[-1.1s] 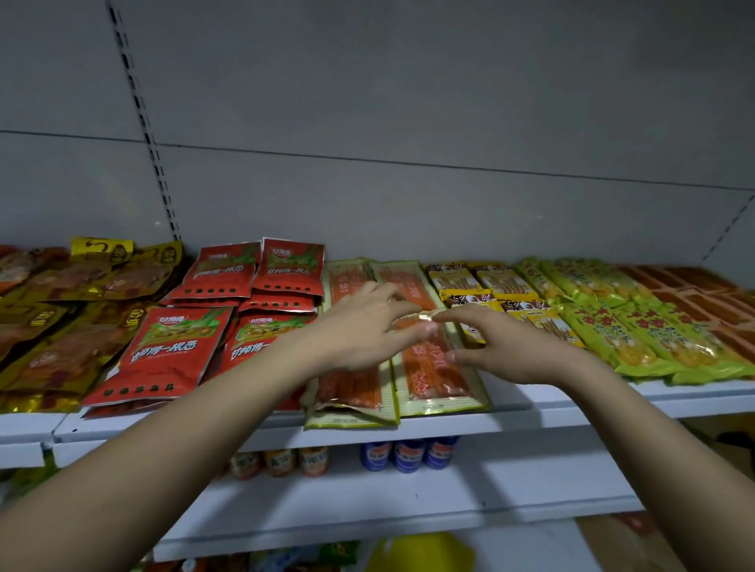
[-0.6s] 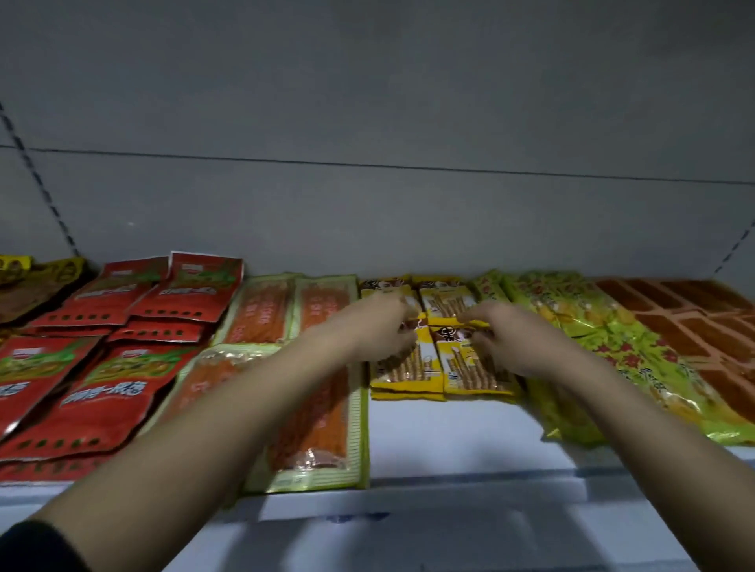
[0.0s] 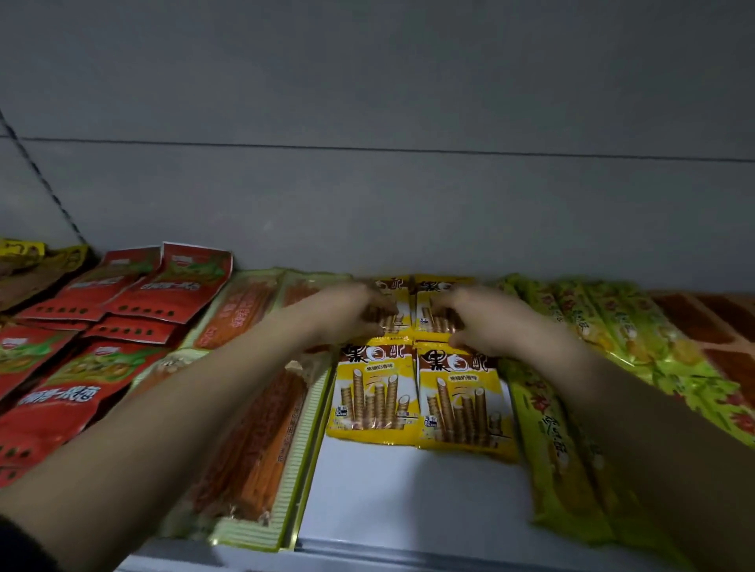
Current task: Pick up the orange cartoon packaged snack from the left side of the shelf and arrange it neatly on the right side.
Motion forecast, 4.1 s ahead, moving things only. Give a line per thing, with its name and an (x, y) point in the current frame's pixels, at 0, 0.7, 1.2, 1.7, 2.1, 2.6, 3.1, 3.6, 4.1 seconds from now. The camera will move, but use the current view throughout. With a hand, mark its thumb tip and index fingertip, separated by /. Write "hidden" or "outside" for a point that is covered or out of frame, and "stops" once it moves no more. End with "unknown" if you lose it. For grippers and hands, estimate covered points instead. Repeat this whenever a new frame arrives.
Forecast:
yellow wafer stick packet: (375, 394) (375, 394) (388, 403) (396, 396) (366, 375) stops
left hand: (381, 328)/(396, 307) (403, 314)/(400, 298) (401, 453)/(424, 365) (386, 450)/(422, 364) (499, 371)/(502, 328) (587, 344)/(569, 316) (648, 369)/(623, 319) (683, 529)/(664, 425) (730, 543)/(677, 415)
right hand: (447, 341)/(430, 302) (442, 320)/(432, 290) (436, 415)/(423, 347) (441, 459)/(419, 348) (544, 353)/(535, 306) (617, 348)/(608, 307) (669, 353)/(653, 290) (680, 544)/(663, 414) (721, 560)/(669, 408)

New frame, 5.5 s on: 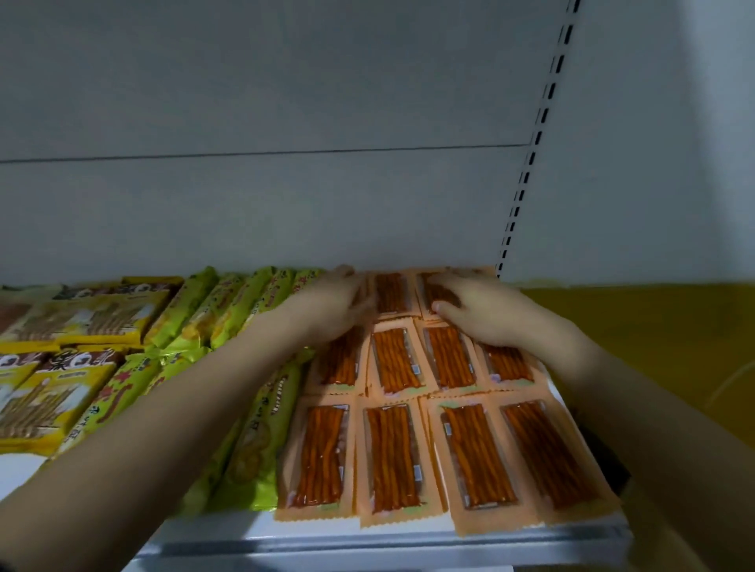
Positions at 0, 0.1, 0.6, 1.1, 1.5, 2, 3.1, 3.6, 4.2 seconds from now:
orange spicy strip packet: (549, 452) (549, 452) (549, 452) (549, 452) (549, 452) (549, 452) (539, 454) (553, 468) (558, 480)
left hand: (372, 300)/(366, 283) (368, 310)/(357, 292) (370, 301)/(371, 289) (348, 388)/(351, 344) (374, 364)/(382, 322) (417, 372)/(426, 331) (480, 556)/(474, 448) (486, 514)/(502, 452) (430, 399)/(407, 348)
right hand: (431, 303)/(426, 280) (425, 314)/(423, 297) (453, 305)/(448, 287) (386, 373)/(369, 335) (457, 345)/(444, 312) (482, 363)/(475, 330) (504, 456)/(495, 390) (528, 523)/(523, 418) (440, 385)/(449, 320)

